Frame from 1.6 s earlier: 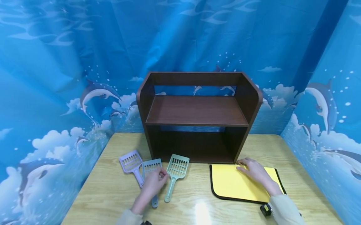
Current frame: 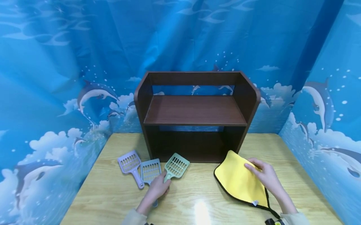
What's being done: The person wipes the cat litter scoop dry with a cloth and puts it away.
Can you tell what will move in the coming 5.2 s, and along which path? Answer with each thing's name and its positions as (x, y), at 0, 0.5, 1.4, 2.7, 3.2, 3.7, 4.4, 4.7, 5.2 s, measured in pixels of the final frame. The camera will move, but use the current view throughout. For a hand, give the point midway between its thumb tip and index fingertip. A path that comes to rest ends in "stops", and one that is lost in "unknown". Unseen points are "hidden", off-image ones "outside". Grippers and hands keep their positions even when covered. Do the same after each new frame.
green litter scoop: (174, 170) (177, 165) (178, 160) (190, 160) (187, 162) (193, 164) (191, 162) (194, 163) (196, 164)
yellow cloth with black trim: (240, 179) (233, 178) (227, 171) (223, 160) (213, 168) (217, 170) (224, 169) (224, 170) (224, 164)
left hand: (169, 178) (169, 171) (170, 167) (186, 165) (188, 166) (189, 169) (186, 167) (188, 168) (191, 169)
right hand: (244, 164) (241, 163) (235, 151) (193, 154) (188, 158) (198, 152) (203, 156) (206, 153) (197, 154)

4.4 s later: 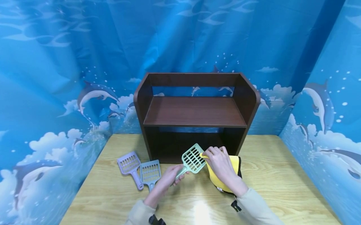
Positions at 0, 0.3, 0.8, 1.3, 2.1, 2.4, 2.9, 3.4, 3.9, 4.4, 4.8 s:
green litter scoop: (191, 163) (193, 164) (196, 165) (191, 162) (192, 163) (192, 163) (190, 159) (193, 160) (197, 162) (196, 161) (199, 169)
yellow cloth with black trim: (223, 171) (224, 171) (224, 165) (218, 161) (219, 160) (226, 163) (218, 175) (213, 176) (212, 177) (214, 179) (217, 174)
right hand: (203, 157) (205, 154) (197, 155) (191, 163) (203, 166) (209, 160) (216, 151) (214, 151) (212, 150) (215, 154) (213, 148)

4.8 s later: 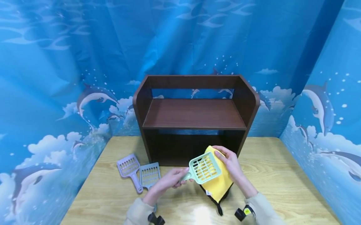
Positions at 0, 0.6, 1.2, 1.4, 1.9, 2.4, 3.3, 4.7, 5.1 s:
green litter scoop: (199, 171) (201, 175) (202, 177) (199, 175) (195, 168) (188, 156) (193, 153) (186, 153) (179, 140)
yellow cloth with black trim: (217, 176) (224, 172) (217, 169) (221, 171) (215, 174) (207, 177) (197, 187) (215, 175) (215, 175)
left hand: (190, 175) (190, 178) (192, 178) (189, 176) (185, 171) (181, 163) (187, 162) (178, 160) (168, 148)
right hand: (213, 150) (201, 157) (194, 162) (201, 155) (210, 148) (212, 153) (202, 166) (219, 153) (218, 154)

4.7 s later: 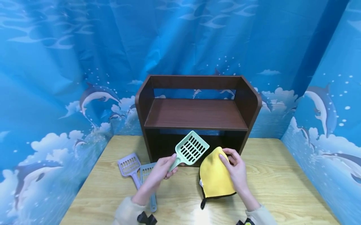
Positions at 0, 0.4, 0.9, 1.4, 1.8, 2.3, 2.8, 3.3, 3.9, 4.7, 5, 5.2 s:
green litter scoop: (187, 153) (180, 140) (173, 122) (167, 108) stops
left hand: (179, 160) (169, 147) (164, 130) (165, 115) (165, 110) (164, 110) (161, 110) (150, 126) (145, 159) (143, 196) (147, 196) (149, 195)

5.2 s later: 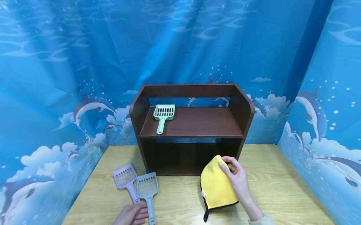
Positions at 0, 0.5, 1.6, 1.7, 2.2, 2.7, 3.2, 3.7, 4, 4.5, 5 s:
blue litter scoop: (148, 191) (147, 192) (163, 178) (165, 175) (180, 167) (192, 166) (192, 169) (196, 170) (197, 170) (193, 169) (192, 169)
yellow cloth with black trim: (217, 185) (217, 185) (219, 184) (220, 184) (217, 173) (212, 168) (216, 165) (219, 169) (220, 170) (215, 162) (212, 161)
left hand: (145, 206) (147, 202) (158, 186) (161, 183) (176, 174) (188, 170) (192, 173) (193, 173) (193, 174) (191, 174) (187, 173)
right hand: (220, 162) (220, 162) (220, 161) (219, 160) (214, 151) (196, 156) (191, 165) (203, 155) (202, 155) (192, 169) (201, 172)

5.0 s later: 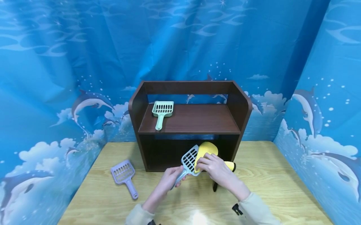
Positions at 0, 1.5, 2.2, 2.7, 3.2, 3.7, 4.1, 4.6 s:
blue litter scoop: (190, 165) (188, 167) (195, 171) (193, 170) (194, 169) (194, 177) (194, 178) (197, 182)
yellow cloth with black trim: (210, 157) (212, 179) (208, 176) (208, 178) (211, 181) (215, 175) (216, 177) (214, 173)
left hand: (185, 170) (181, 173) (188, 176) (186, 174) (187, 174) (185, 181) (184, 182) (186, 184)
right hand: (199, 168) (211, 156) (210, 150) (212, 154) (215, 156) (209, 154) (201, 158) (189, 168)

